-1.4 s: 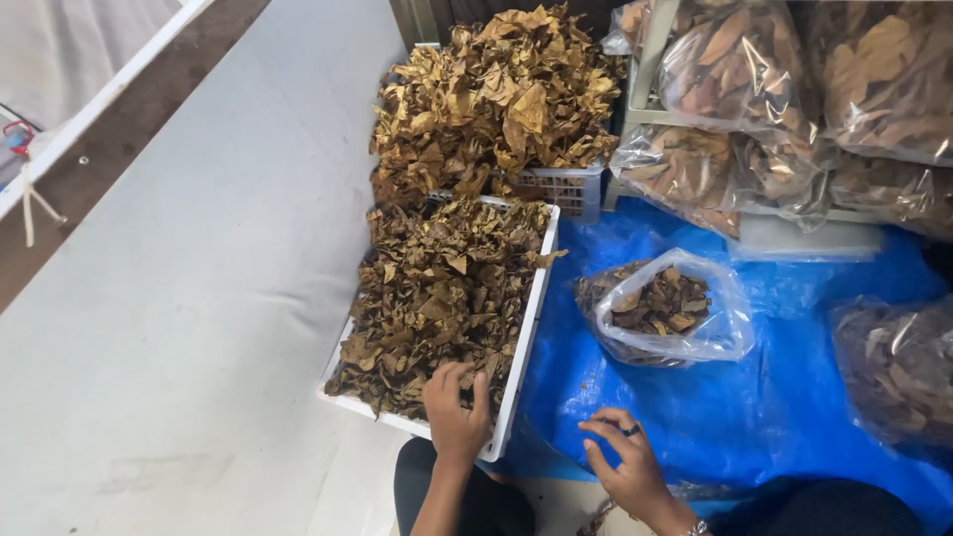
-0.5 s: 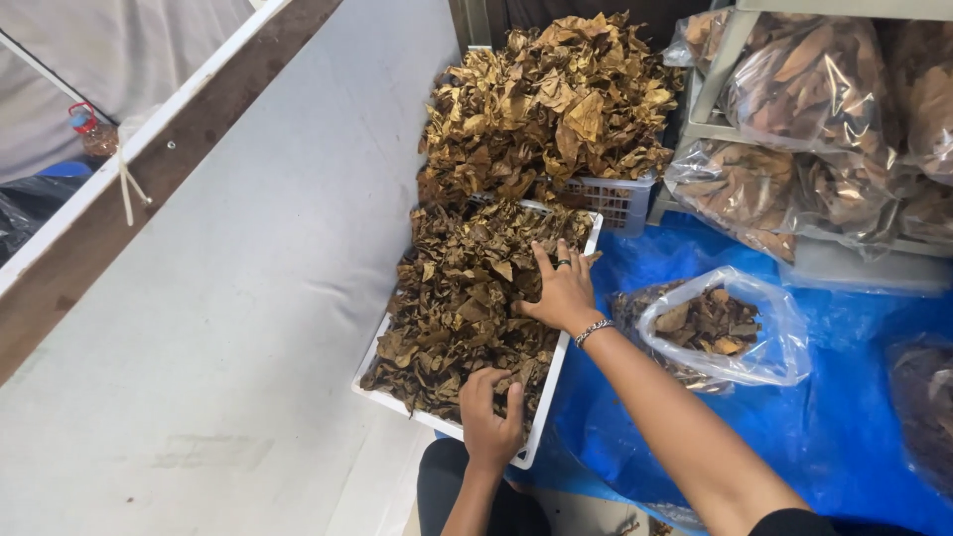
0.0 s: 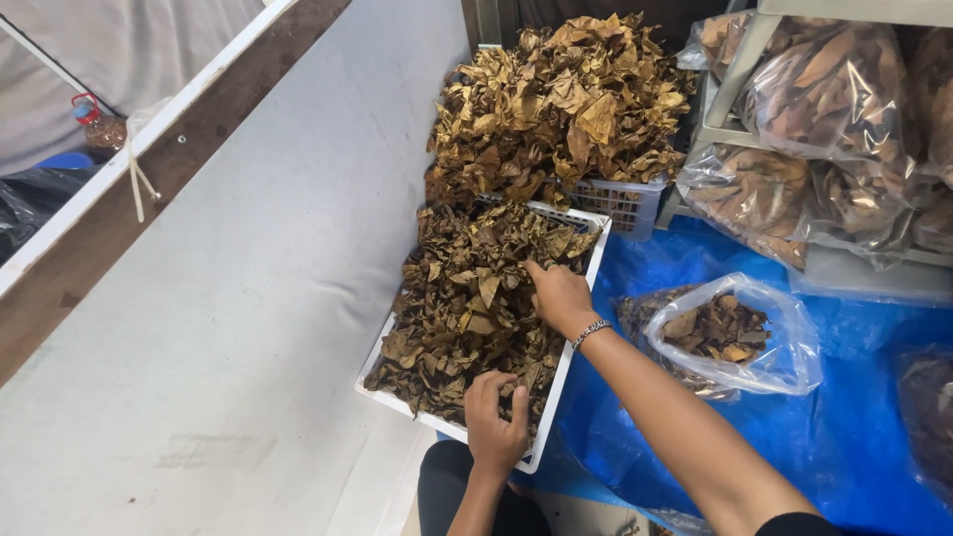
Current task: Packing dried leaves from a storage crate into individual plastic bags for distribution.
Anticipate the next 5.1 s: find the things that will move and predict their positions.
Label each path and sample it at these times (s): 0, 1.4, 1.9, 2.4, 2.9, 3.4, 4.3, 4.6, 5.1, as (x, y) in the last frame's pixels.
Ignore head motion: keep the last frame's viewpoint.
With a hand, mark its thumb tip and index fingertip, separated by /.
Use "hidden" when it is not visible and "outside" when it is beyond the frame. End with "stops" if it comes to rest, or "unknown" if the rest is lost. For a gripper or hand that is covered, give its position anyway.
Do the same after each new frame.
handful of dried leaves: hidden (684, 252) (766, 306) (755, 321) (742, 322) hidden hidden hidden hidden
left hand: (522, 389)/(516, 378) (518, 389)/(512, 380) (569, 396)/(561, 379) (729, 401)/(738, 367) (711, 375)/(718, 372) (718, 366)/(719, 367) (724, 363)/(732, 363) stops
right hand: (542, 295)/(532, 264) (686, 265)/(684, 244) (769, 318)/(765, 285) (767, 360)/(755, 319) (759, 314)/(760, 290) (735, 355)/(734, 343) (716, 370)/(714, 372) (700, 365)/(708, 364) (722, 362)/(718, 365)

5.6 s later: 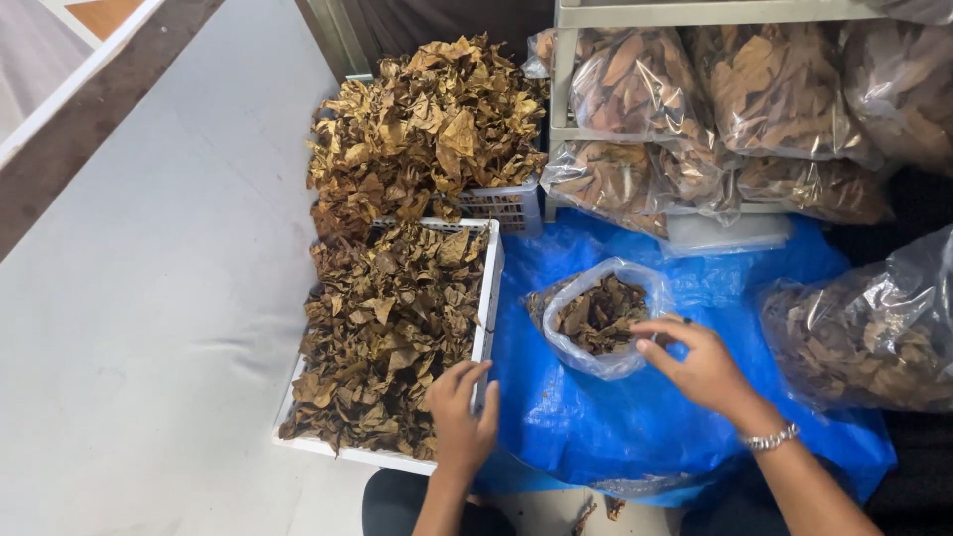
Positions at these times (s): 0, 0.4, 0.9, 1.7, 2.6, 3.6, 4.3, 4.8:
handful of dried leaves with a broad leaf: hidden hidden hidden hidden (388, 333) (401, 313) (399, 331) (400, 344)
left hand: (496, 386)/(489, 363) (432, 398)/(417, 383) (424, 396)/(411, 385) (418, 395)/(411, 389) (419, 394)/(411, 387) (419, 393)/(407, 393) (417, 393)/(381, 380) (384, 340)/(363, 333)
right hand: (640, 349)/(633, 333) (574, 451)/(567, 437) (478, 385)/(476, 360) (418, 351)/(420, 319) (400, 326)/(390, 305) (397, 296)/(414, 276) (403, 317)/(403, 318) (394, 347)/(425, 331)

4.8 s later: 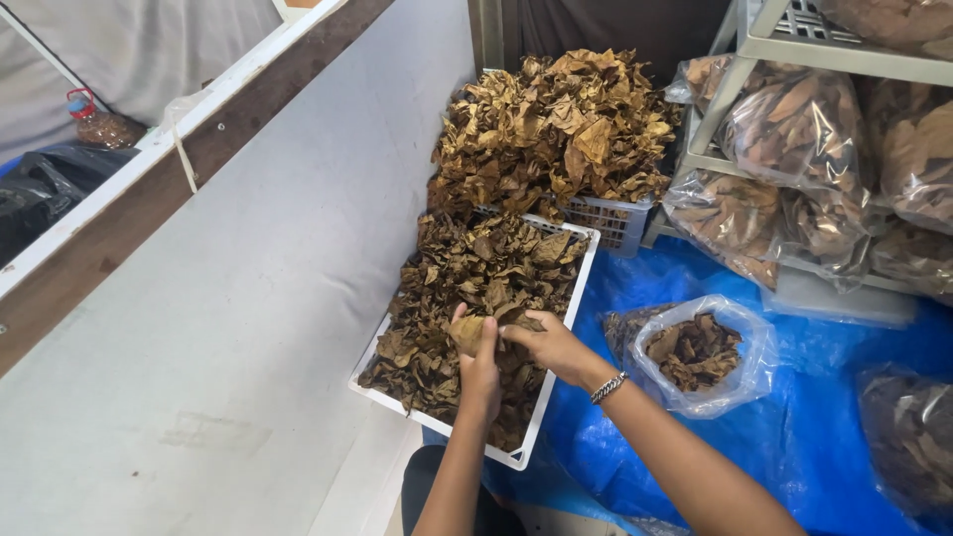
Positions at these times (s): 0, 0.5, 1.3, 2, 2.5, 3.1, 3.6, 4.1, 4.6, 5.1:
small clear plastic bag of leaves: (692, 354) (692, 354) (692, 354) (703, 353) (706, 354) (702, 353) (710, 357) (713, 360) (710, 364) (718, 375)
handful of dried leaves with a broad leaf: (494, 329) (488, 330) (576, 324) (734, 339) (718, 353) hidden hidden hidden hidden hidden
left hand: (486, 321)/(459, 310) (488, 312)/(456, 308) (596, 346)/(560, 291) (676, 374)/(643, 350) (668, 360)/(651, 342) (665, 358)/(659, 338) (672, 358)/(681, 349) (670, 355)/(673, 345) (659, 342)/(663, 335) (664, 344)/(679, 341)
right hand: (493, 330)/(514, 324) (499, 328)/(511, 301) (566, 321)/(572, 303) (715, 342)/(740, 324) (712, 391)/(703, 333) (680, 399)/(672, 394) (674, 395)/(674, 400) (685, 407)/(681, 412) (686, 387)/(674, 362) (673, 408)/(673, 410)

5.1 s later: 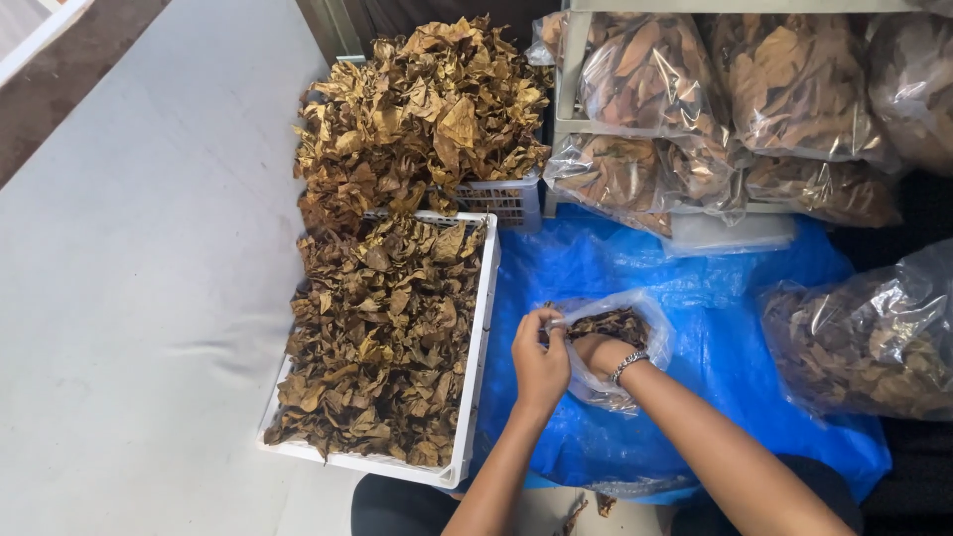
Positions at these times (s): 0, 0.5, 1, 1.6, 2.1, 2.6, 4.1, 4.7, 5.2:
left hand: (553, 327)/(564, 321) (551, 325)/(558, 316) (549, 318)/(549, 311) (547, 309)/(543, 297) (515, 340)/(510, 329) (433, 395)/(427, 382) (400, 405)/(396, 397) stops
right hand: (596, 373)/(597, 374) (588, 367)/(591, 363) (647, 330)/(669, 289) (685, 285)/(688, 267) (696, 332)/(730, 309) (628, 412)/(674, 378) (406, 298)/(440, 228) (433, 311)/(422, 295) (425, 309)/(428, 311)

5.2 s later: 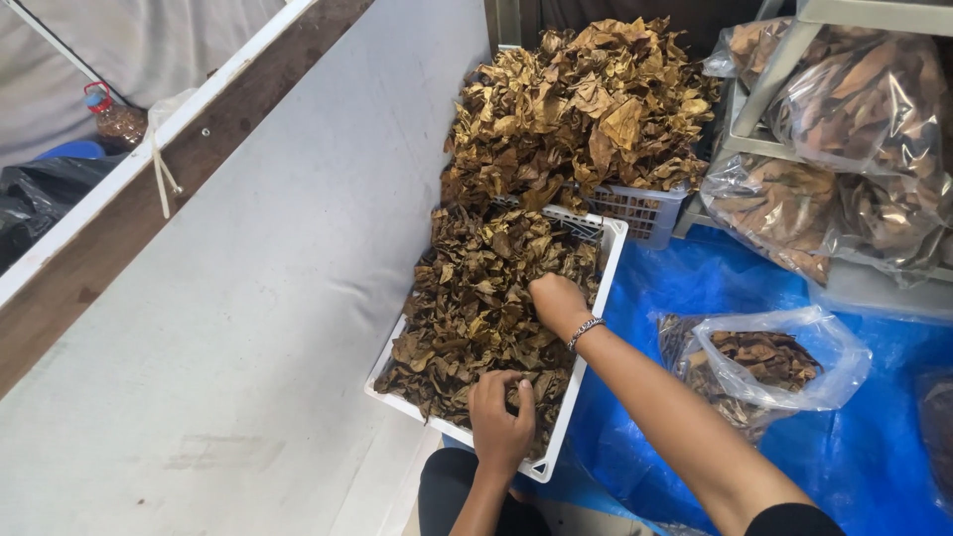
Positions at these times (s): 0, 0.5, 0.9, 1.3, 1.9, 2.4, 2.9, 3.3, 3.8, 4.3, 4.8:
small clear plastic bag of leaves: (761, 368) (761, 368) (761, 368) (761, 368) (761, 368) (761, 368) (761, 368) (761, 368) (761, 368) (714, 353) (711, 352)
handful of dried leaves: hidden (523, 276) (530, 259) (543, 234) (636, 236) (829, 315) (804, 348) (778, 355) hidden hidden hidden
left hand: (525, 386)/(520, 379) (525, 385)/(520, 377) (525, 384)/(520, 376) (529, 382)/(521, 376) (526, 384)/(519, 377) (531, 387)/(525, 378) (536, 387)/(528, 377) (536, 387)/(529, 378) (535, 387)/(528, 379) (641, 377)/(624, 356) (680, 373)/(674, 362)
right hand: (548, 297)/(549, 301) (540, 294)/(550, 288) (521, 279)/(528, 273) (531, 258)/(527, 242) (634, 239)/(633, 223) (837, 313)/(828, 307) (809, 363)/(803, 321) (779, 384)/(794, 332) (951, 377)/outside (751, 403)/(765, 365) (747, 410)/(764, 387)

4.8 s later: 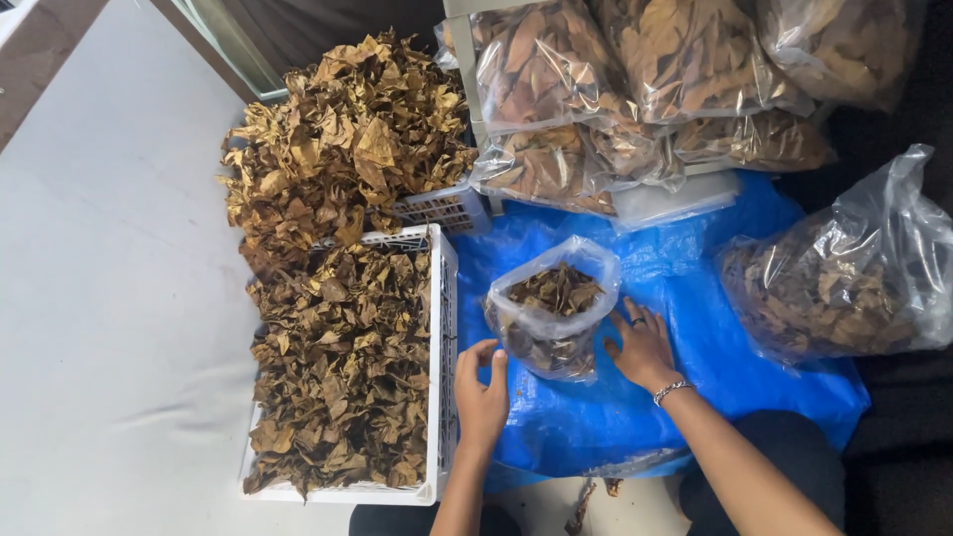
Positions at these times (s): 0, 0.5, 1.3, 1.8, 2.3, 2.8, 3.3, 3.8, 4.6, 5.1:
small handful of dried leaves: hidden hidden hidden hidden hidden (361, 347) (341, 334) (344, 323) (526, 223) (557, 273)
left hand: (501, 355)/(498, 345) (502, 404)/(498, 391) (372, 444)/(358, 432) (375, 442)/(355, 434) (371, 443)/(352, 434) (371, 442)/(351, 432) (372, 443)/(350, 435) (378, 444)/(354, 434) (452, 394)/(434, 366) (530, 295)/(490, 279)
right hand: (608, 341)/(616, 314) (601, 371)/(602, 338) (398, 422)/(390, 388) (398, 375)/(372, 339) (397, 372)/(375, 349) (359, 370)/(353, 335) (333, 356)/(335, 321) (336, 347)/(336, 307) (543, 240)/(548, 203) (551, 295)/(558, 258)

